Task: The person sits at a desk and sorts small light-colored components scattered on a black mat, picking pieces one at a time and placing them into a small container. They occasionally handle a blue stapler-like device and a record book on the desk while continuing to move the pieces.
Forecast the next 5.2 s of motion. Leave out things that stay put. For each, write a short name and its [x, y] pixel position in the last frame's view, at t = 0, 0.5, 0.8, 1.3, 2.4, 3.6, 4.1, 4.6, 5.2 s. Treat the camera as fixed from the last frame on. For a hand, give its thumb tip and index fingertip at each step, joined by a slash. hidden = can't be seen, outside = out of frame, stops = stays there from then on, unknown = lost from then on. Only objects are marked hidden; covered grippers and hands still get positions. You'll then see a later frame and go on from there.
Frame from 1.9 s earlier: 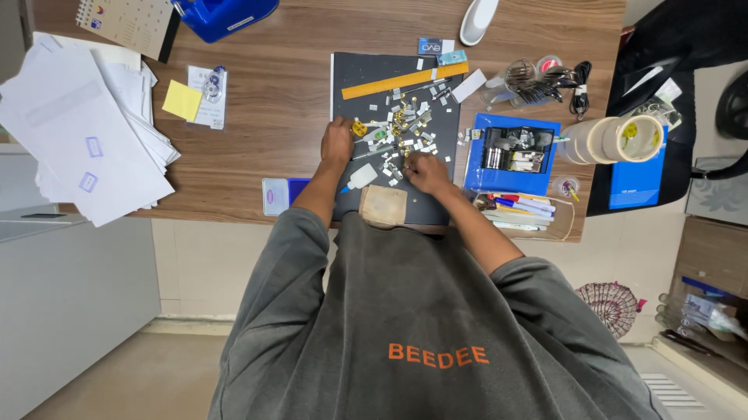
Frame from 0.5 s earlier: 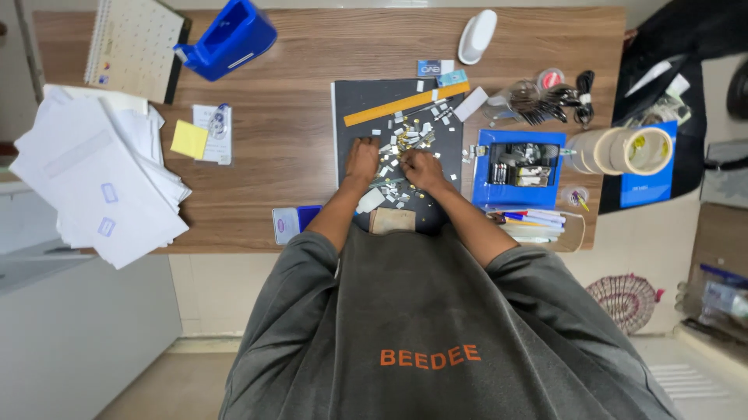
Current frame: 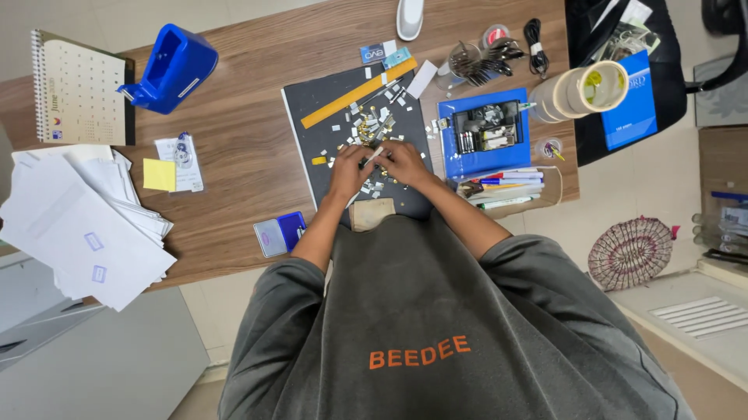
thin white stick tool: [370, 159] [525, 130] [525, 122] [527, 121] [531, 128] [529, 132] [531, 121] [530, 122] [519, 122]
left hand: [371, 161]/[373, 151] [479, 154]/[481, 144] [506, 147]/[516, 125] [510, 144]/[516, 128] [509, 138]/[509, 136] [507, 139]/[507, 135] [510, 134]/[515, 124] [511, 137]/[518, 126] [509, 136]/[521, 126]
right hand: [377, 159]/[377, 152] [523, 129]/[526, 125] [542, 116]/[545, 110] [545, 120]/[547, 112] [547, 126]/[551, 121] [548, 130]/[552, 126] [549, 122]/[553, 119] [549, 121]/[555, 118] [531, 120]/[533, 116]

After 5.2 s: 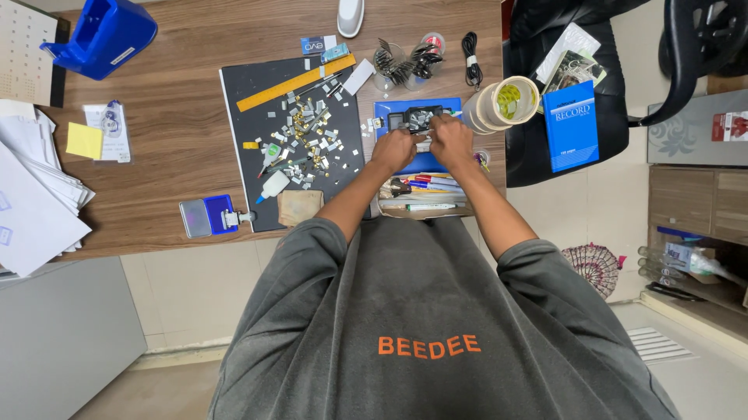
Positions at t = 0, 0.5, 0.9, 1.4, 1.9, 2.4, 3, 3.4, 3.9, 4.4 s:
thin white stick tool: [422, 133] [420, 133] [421, 135] [445, 140] hidden hidden hidden hidden hidden hidden
left hand: [412, 146]/[426, 137] [412, 147]/[424, 138] [412, 148]/[424, 138] [425, 145]/[439, 139] [429, 142]/[440, 134] [406, 156]/[418, 137] [354, 171]/[355, 157] [303, 189]/[306, 175] [298, 183]/[303, 178] [295, 165]/[298, 155]
right hand: [432, 132]/[434, 129] [430, 135]/[433, 130] [423, 133]/[435, 125] [449, 141]/[457, 140] [459, 149]/[467, 148] [427, 150]/[424, 130] [403, 167]/[400, 158] [343, 173]/[346, 167] [318, 165]/[311, 143] [335, 153]/[337, 138]

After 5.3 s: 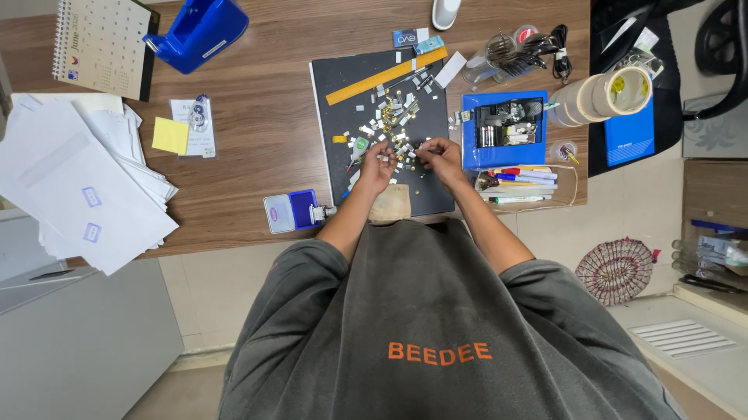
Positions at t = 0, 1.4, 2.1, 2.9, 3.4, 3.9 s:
handful of small metal pieces: [385, 157] [471, 162] [498, 154] stops
left hand: [385, 141]/[385, 147] [468, 144]/[475, 149] [497, 140]/[507, 136] [492, 139]/[502, 133] [499, 135]/[508, 128] [493, 137]/[506, 131]
right hand: [417, 151]/[421, 148] [537, 117]/[546, 109] [523, 159]/[523, 149] [529, 130]/[524, 128] [527, 148]/[525, 144] [530, 116]/[535, 109]

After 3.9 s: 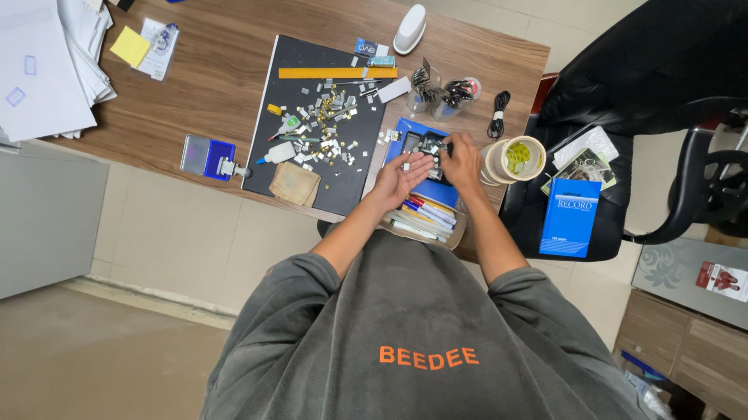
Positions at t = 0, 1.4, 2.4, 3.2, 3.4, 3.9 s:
white glue bottle with blue tip: [279, 153] [279, 153] [279, 153] [279, 153] [275, 141] [347, 139]
left hand: [406, 154]/[423, 155] [410, 151]/[428, 157] [332, 172]/[346, 170] [260, 152]/[261, 138] [260, 140]/[259, 131] [296, 124]/[295, 108]
right hand: [443, 147]/[448, 142] [429, 160]/[431, 151] [413, 153]/[416, 148] [281, 138]/[280, 131] [271, 144]/[267, 127] [326, 138]/[337, 130]

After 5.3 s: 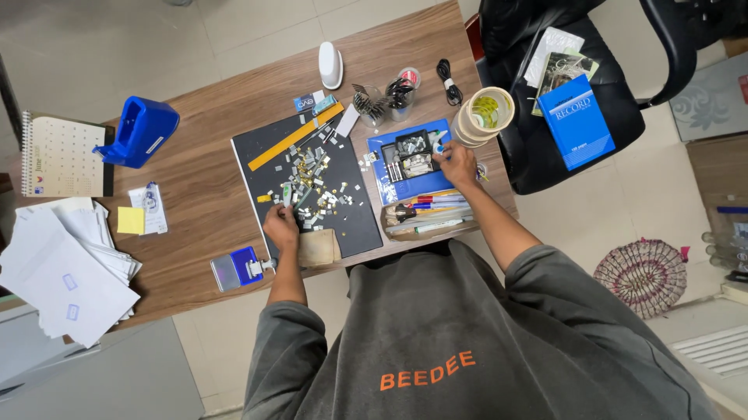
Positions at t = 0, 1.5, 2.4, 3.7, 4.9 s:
white glue bottle with blue tip: [442, 149] [459, 157] [457, 161] hidden hidden
blue ink pad with open lid: [236, 270] [236, 270] [236, 270] [236, 270] [256, 271]
metal hand stamp: [259, 267] [259, 267] [259, 267] [282, 273] [279, 259]
left hand: [289, 206]/[283, 205] [451, 152]/[455, 146] [455, 162]/[457, 148] [219, 384]/[211, 379] [221, 287]/[207, 270]
right hand: [434, 156]/[444, 146] [463, 159]/[468, 150] [458, 167]/[462, 152] [246, 323]/[246, 304] [226, 286]/[227, 270]

